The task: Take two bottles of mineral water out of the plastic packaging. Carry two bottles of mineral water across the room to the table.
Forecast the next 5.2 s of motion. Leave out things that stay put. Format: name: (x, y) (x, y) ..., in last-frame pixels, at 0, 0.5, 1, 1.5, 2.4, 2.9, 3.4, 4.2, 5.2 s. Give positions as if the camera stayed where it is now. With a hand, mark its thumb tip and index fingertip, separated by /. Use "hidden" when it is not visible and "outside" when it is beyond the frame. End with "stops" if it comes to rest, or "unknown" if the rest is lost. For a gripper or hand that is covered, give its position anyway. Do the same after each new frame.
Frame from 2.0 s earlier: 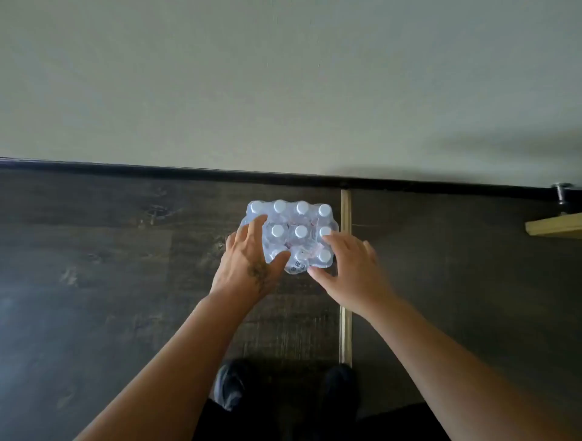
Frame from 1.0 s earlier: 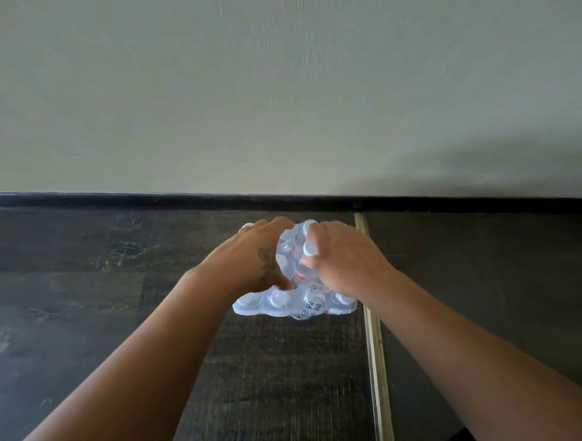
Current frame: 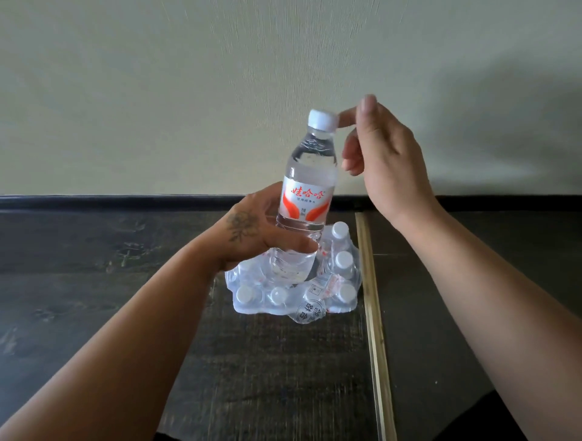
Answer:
clear water bottle with red and white label: (305, 202) (268, 176) (259, 178) (244, 164) (269, 175) (264, 180) (246, 179) hidden hidden
clear water bottle with red and white label: (279, 265) (279, 265) (277, 264) (292, 208) (307, 193) (308, 194) (318, 171) hidden hidden
left hand: (308, 246)/(310, 204) (283, 225)/(270, 180) (273, 226)/(258, 184) (259, 216)/(251, 172) (280, 225)/(274, 174) (279, 227)/(272, 181) (262, 219)/(257, 185) unknown
right hand: (364, 101)/(340, 136) (279, 276)/(284, 252) (269, 265)/(283, 249) (293, 167)/(302, 168) (300, 156)/(307, 148) (290, 225)/(301, 180) (297, 196)/(307, 174) unknown

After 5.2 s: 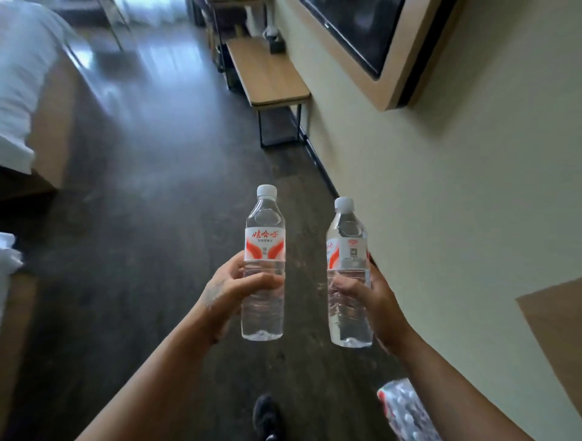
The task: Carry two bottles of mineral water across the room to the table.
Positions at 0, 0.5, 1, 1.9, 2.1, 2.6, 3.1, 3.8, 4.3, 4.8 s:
clear water bottle with red and white label: (264, 266) (171, 171) (149, 71) outside outside outside outside outside outside outside
clear water bottle with red and white label: (348, 274) (234, 169) (195, 63) outside outside outside outside outside outside outside
left hand: (278, 285)/(275, 262) (181, 179)/(183, 170) (158, 72)/(160, 78) outside outside outside outside outside outside outside
right hand: (336, 281)/(337, 262) (219, 170)/(231, 169) (185, 58)/(194, 69) outside outside outside outside outside outside outside

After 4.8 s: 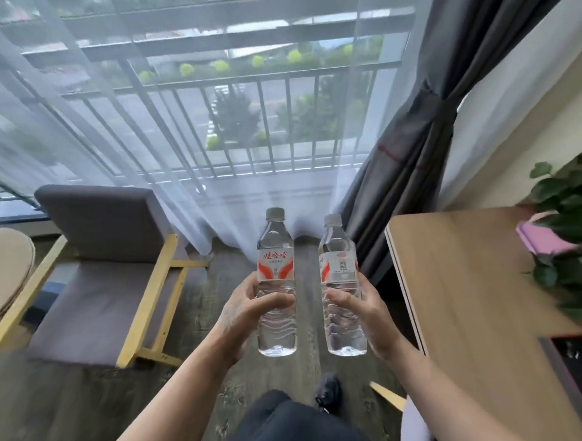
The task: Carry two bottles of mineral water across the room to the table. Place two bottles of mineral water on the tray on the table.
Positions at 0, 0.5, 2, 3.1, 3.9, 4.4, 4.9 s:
clear water bottle with red and white label: (276, 284) (358, 229) outside outside outside outside outside
clear water bottle with red and white label: (340, 286) (404, 259) outside outside outside outside outside
left hand: (293, 300)/(288, 277) (365, 246)/(364, 233) outside outside outside outside outside
right hand: (328, 294)/(329, 272) (390, 257)/(396, 247) outside outside outside outside outside

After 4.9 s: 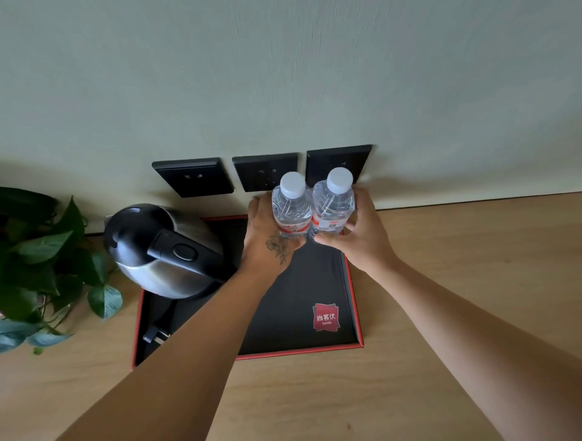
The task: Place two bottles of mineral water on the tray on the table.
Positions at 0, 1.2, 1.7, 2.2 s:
clear water bottle with red and white label: (293, 212) (290, 223) (292, 224) (297, 225)
clear water bottle with red and white label: (332, 207) (328, 221) (329, 224) (331, 225)
left hand: (300, 240)/(274, 203) (293, 189)/(293, 183) (297, 188)/(297, 184) (300, 194)/(299, 190)
right hand: (316, 238)/(337, 194) (338, 187)/(345, 175) (349, 191)/(330, 180) (356, 183)/(334, 176)

